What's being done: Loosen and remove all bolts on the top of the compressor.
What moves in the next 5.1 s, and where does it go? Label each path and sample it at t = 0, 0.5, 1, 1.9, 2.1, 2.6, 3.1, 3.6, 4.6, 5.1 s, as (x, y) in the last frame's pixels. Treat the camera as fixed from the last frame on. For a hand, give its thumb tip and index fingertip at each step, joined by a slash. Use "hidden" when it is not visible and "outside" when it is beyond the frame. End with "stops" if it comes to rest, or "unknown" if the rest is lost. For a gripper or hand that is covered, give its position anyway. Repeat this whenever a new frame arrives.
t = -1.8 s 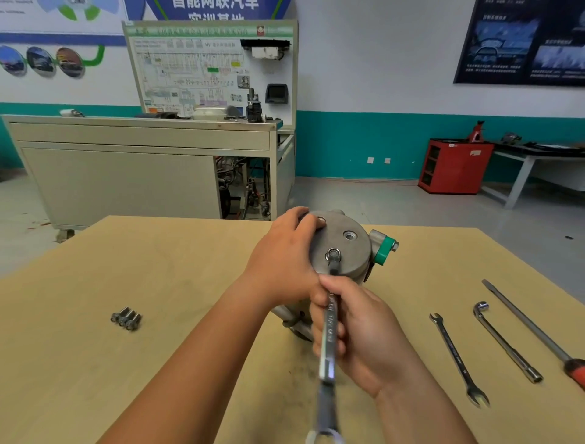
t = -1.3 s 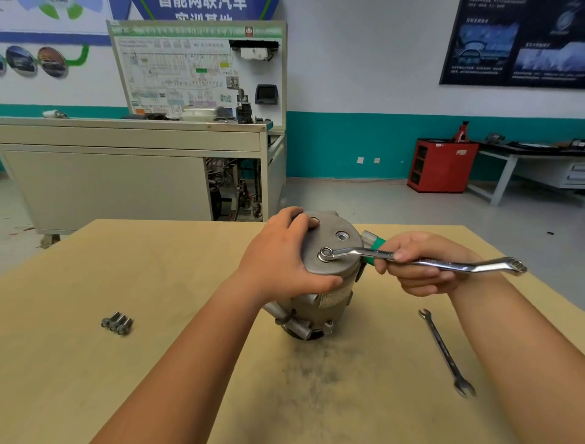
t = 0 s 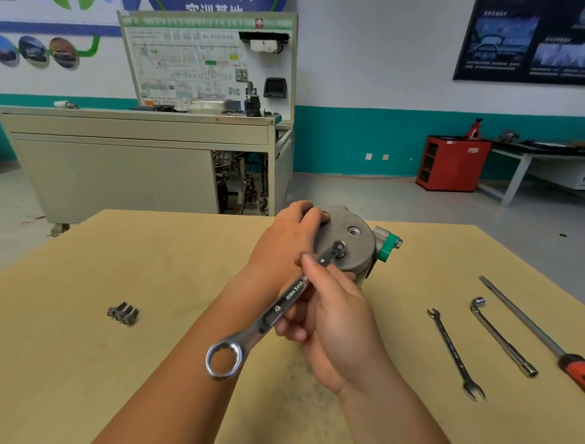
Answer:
silver offset ring wrench: (285, 302) (359, 340) (441, 279) (318, 319) (336, 335) (419, 329) (461, 271) (321, 338) (444, 267) (365, 336)
left hand: (331, 255)/(326, 212) (337, 272)/(325, 219) (350, 276)/(328, 216) (336, 256)/(326, 218) (331, 263)/(325, 219) (351, 278)/(326, 216) (344, 275)/(324, 215) (338, 269)/(324, 214) (351, 275)/(334, 215) (351, 266)/(331, 217)
right hand: (300, 256)/(289, 269) (339, 288)/(314, 297) (369, 263)/(365, 276) (311, 262)/(313, 280) (319, 268)/(305, 274) (355, 276)/(371, 298) (390, 221)/(388, 235) (308, 272)/(302, 291) (369, 268)/(375, 279) (355, 265)/(341, 274)

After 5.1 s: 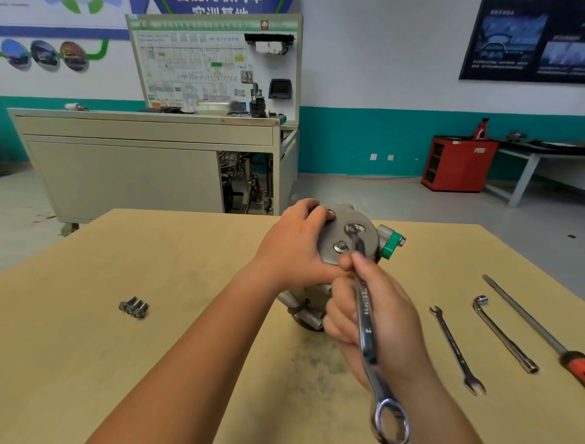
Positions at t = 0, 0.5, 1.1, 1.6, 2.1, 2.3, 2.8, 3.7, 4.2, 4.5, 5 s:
silver offset ring wrench: (366, 325) (316, 306) (442, 261) (447, 295) (481, 257) (446, 299) (298, 304) (437, 241) (435, 193) (375, 320) (420, 320)
left hand: (353, 261)/(334, 215) (339, 257)/(331, 213) (350, 270)/(332, 212) (352, 272)/(333, 214) (354, 269)/(337, 213) (354, 271)/(334, 213) (333, 257)/(329, 212) (357, 272)/(338, 212) stops
right hand: (357, 259)/(344, 267) (314, 258)/(309, 271) (378, 253)/(380, 265) (375, 263)/(380, 278) (411, 235)/(430, 241) (408, 243)/(396, 258) (318, 268)/(306, 279) (400, 249)/(414, 262) (411, 183)/(406, 193) (361, 245)/(351, 263) (352, 259)/(361, 284)

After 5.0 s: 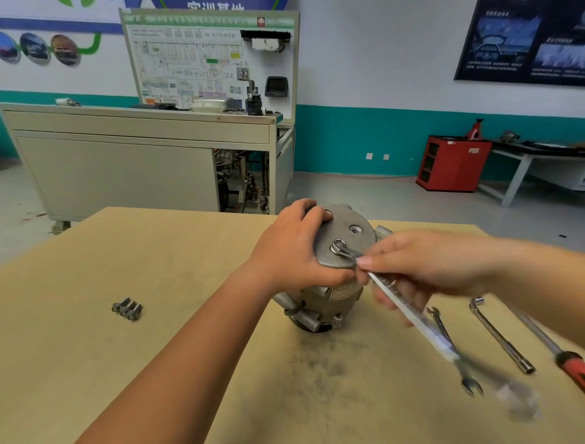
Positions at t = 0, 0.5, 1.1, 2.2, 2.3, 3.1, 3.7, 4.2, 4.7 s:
silver offset ring wrench: (420, 323) (385, 280) (383, 306) (407, 247) (386, 290) (416, 216) (378, 338) (439, 277) (422, 233)
right hand: (351, 261)/(361, 286) (368, 223)/(360, 235) (348, 245)/(346, 269) (382, 199)/(373, 211) (370, 229)/(357, 237) (372, 228)/(381, 241) (342, 252)/(344, 279) (353, 247)/(381, 273) (383, 200)/(372, 243)

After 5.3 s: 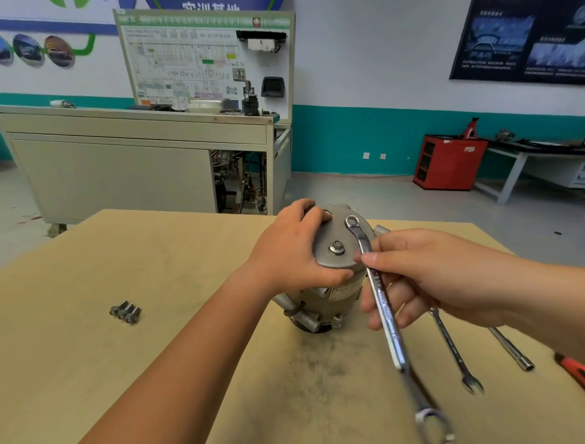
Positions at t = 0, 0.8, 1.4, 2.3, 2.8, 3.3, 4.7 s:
silver offset ring wrench: (388, 320) (438, 254) (364, 330) (396, 334) (434, 249) (426, 265) (366, 308)
right hand: (352, 252)/(356, 275) (379, 250)/(388, 271) (357, 259)/(347, 278) (345, 254)/(339, 289) (368, 244)/(390, 264) (390, 221)/(393, 239) (352, 245)/(354, 270)

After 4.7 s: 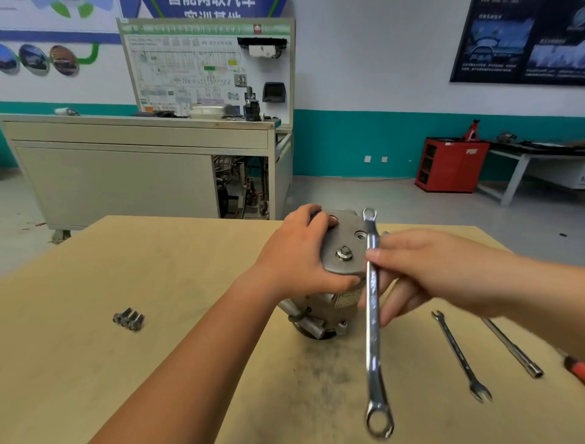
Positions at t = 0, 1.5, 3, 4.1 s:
silver offset ring wrench: (372, 316) (369, 324) (382, 339) (440, 309)
right hand: (357, 251)/(359, 277) (355, 257)/(349, 273) (344, 265)/(342, 285) (374, 257)/(376, 277)

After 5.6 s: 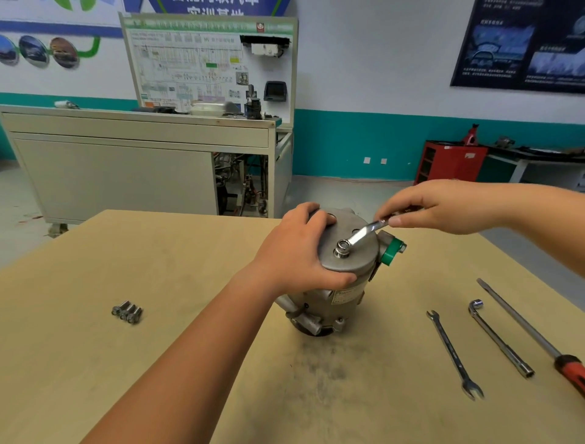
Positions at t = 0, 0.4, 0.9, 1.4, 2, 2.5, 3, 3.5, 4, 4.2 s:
silver offset ring wrench: (420, 208) (387, 299) (360, 328) (414, 213) (368, 371) (329, 336) (318, 317) (346, 327) (428, 325) (447, 304)
left hand: (353, 277)/(335, 217) (355, 278)/(336, 218) (348, 269)/(332, 218) (353, 276)/(337, 216) (352, 277)/(337, 216) (351, 274)/(333, 219) (337, 255)/(333, 217) (342, 266)/(333, 219) (354, 277)/(333, 216) (349, 275)/(333, 215)
right hand: (383, 224)/(368, 227) (373, 238)/(367, 253) (337, 257)/(329, 275) (382, 220)/(385, 231) (359, 384)/(348, 363) (350, 269)/(337, 283) (323, 249)/(314, 261) (329, 250)/(325, 266) (361, 261)/(369, 286) (367, 262)/(399, 288)

